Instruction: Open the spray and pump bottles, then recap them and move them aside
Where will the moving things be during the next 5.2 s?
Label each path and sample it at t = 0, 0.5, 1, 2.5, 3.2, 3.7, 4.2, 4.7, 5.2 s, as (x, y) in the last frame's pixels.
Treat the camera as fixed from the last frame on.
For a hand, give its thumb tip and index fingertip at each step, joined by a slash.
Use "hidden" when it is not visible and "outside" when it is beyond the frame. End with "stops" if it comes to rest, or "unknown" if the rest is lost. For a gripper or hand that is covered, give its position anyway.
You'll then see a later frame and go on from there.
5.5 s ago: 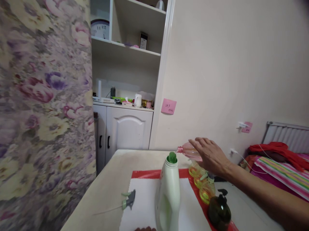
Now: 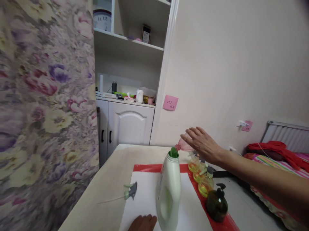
pink translucent spray bottle: (186, 144) (181, 146) (181, 149) outside outside outside outside outside outside
gray trigger spray head: (132, 191) (132, 191) (132, 191) (130, 191) (184, 203) (199, 212) (200, 217) (196, 213) (205, 208)
right hand: (198, 144)/(182, 137) (189, 146)/(176, 139) (190, 150)/(176, 142) outside unknown

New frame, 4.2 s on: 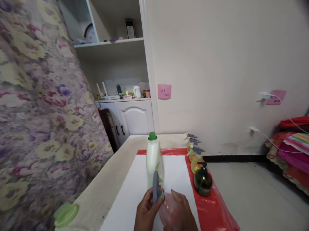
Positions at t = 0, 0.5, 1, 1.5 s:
pink translucent spray bottle: (170, 212) (169, 213) (166, 214) (165, 216)
gray trigger spray head: (156, 187) (155, 184) (158, 181) (161, 179)
left hand: (163, 197)/(161, 189) (161, 193)/(161, 186) (159, 191)/(163, 184) (158, 190)/(164, 185)
right hand: (169, 225)/(167, 194) (165, 223)/(170, 195) outside/(164, 197) outside/(162, 204)

